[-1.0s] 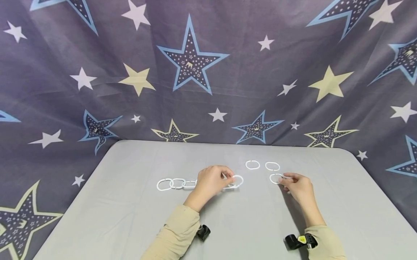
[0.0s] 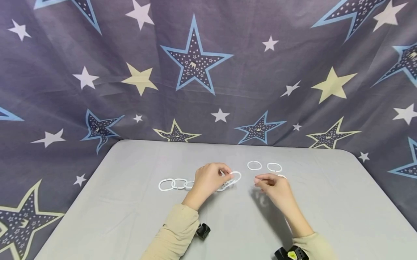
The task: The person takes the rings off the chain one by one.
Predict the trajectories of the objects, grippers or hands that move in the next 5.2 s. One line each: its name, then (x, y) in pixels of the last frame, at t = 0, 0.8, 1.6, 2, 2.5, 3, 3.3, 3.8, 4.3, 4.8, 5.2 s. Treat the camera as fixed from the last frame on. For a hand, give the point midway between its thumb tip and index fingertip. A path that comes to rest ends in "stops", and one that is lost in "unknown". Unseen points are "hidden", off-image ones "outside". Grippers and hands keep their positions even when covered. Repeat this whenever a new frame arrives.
white plastic ring chain: (189, 185) (190, 185) (190, 185) (189, 185) (188, 185) (185, 185) (184, 185) (183, 185) stops
white plastic ring: (234, 177) (233, 175) (233, 174) (232, 174) (228, 172) (224, 172) (222, 172) (220, 173) stops
left hand: (228, 174) (227, 173) (226, 172) (226, 171) (223, 170) (220, 168) (218, 166) (216, 166) (215, 167) stops
right hand: (251, 178) (233, 183) (223, 184) (225, 183) stops

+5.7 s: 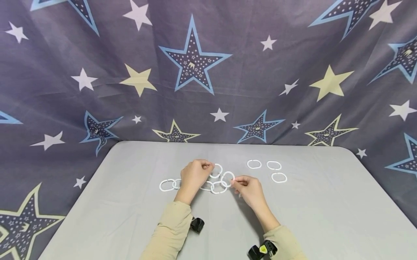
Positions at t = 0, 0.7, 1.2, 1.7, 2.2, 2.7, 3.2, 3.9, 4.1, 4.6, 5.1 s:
white plastic ring chain: (179, 184) (180, 184) (194, 186) (206, 185) (214, 187) (182, 184) (215, 188) (197, 185) (197, 185) (198, 187) (205, 190)
white plastic ring: (216, 170) (219, 169) (220, 168) (229, 163) (235, 163) (239, 162) stops
left hand: (209, 164) (214, 164) (215, 163) (224, 159) (230, 159) (234, 158) (233, 160) (222, 168) (219, 171) (217, 181) (217, 182)

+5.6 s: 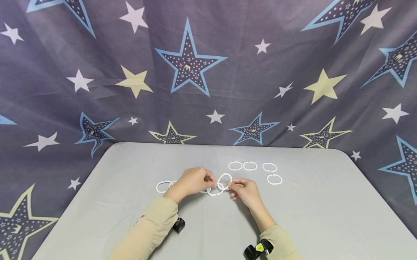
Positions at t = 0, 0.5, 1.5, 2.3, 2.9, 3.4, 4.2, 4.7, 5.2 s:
white plastic ring: (225, 181) (226, 182) (219, 188) (221, 188) (228, 180) (241, 175) (255, 175) stops
left hand: (212, 184) (210, 181) (206, 178) stops
right hand: (224, 182) (225, 182) (219, 187) (220, 187) (229, 181) (240, 176) (254, 177) (255, 180) (255, 181)

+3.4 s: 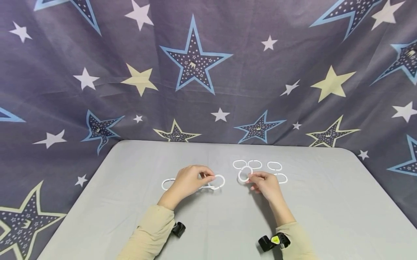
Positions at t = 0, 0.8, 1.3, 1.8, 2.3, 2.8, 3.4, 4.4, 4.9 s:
white plastic ring chain: (203, 187) (204, 188) (204, 188) (204, 187) (203, 187) (202, 187) (199, 187) (196, 188) (193, 188)
white plastic ring: (246, 174) (260, 174) stops
white plastic ring: (218, 181) (218, 182) (218, 183) (218, 181) (217, 180) (216, 180) (214, 178) (211, 177) (209, 175)
right hand: (245, 175) (258, 176) (260, 179) (260, 180) (258, 178) (250, 174) (236, 178) (214, 180) (206, 181)

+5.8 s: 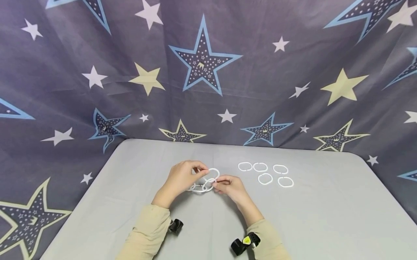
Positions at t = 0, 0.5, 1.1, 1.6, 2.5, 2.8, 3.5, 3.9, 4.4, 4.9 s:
white plastic ring: (212, 175) (210, 174) (207, 173) (205, 174) (205, 174) (204, 174) (203, 173) (202, 170) (206, 165) (210, 165)
left hand: (205, 171) (203, 171) (200, 170) (198, 171) (198, 171) (197, 173) (195, 172) (194, 168) (198, 162) (202, 162)

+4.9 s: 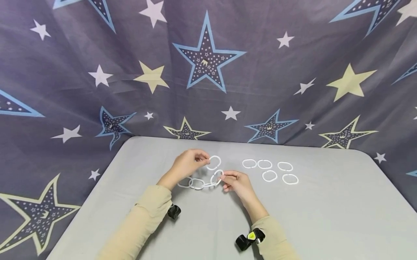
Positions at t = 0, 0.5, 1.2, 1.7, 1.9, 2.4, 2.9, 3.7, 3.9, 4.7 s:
white plastic ring chain: (196, 184) (197, 184) (199, 184) (204, 185) (206, 185) (204, 184) (199, 184) (198, 185) (200, 187) (211, 185)
white plastic ring: (214, 162) (220, 159) (225, 163) (228, 161) stops
left hand: (206, 159) (213, 155) (219, 159) (222, 157) (224, 158) (224, 159) (218, 159) (203, 177) (204, 182) (207, 187)

